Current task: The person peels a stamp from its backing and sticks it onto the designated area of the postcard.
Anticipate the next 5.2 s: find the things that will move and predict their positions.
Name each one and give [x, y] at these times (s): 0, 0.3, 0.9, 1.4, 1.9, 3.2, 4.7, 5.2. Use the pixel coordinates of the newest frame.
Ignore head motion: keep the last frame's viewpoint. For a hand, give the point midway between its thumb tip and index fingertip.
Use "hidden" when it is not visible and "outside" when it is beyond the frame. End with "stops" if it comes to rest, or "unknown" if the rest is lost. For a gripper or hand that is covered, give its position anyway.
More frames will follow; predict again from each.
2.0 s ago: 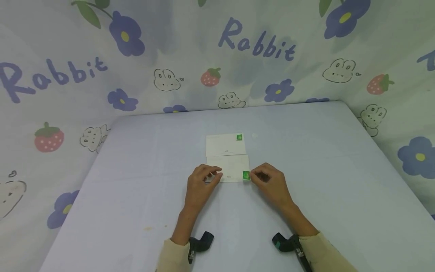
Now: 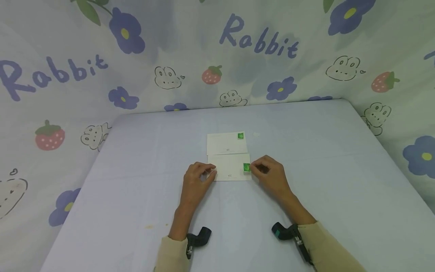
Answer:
small green postage stamp: [247, 168] [247, 165] [246, 164] [246, 162] [247, 159] [245, 157] stops
right hand: [244, 168] [244, 166] [244, 165] [244, 163] [244, 160] [241, 158] [243, 151] [236, 159]

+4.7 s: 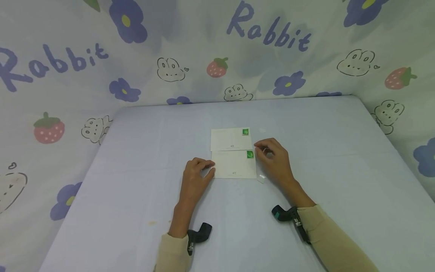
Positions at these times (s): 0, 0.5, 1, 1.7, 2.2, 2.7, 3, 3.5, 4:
left hand: [206, 168] [206, 168] [207, 168] [207, 168] [207, 168] [207, 168] [207, 168] [207, 168] [193, 159]
right hand: [249, 148] [242, 157] [242, 158] [245, 153] [243, 157] [247, 151] [244, 155] [244, 155] [264, 152]

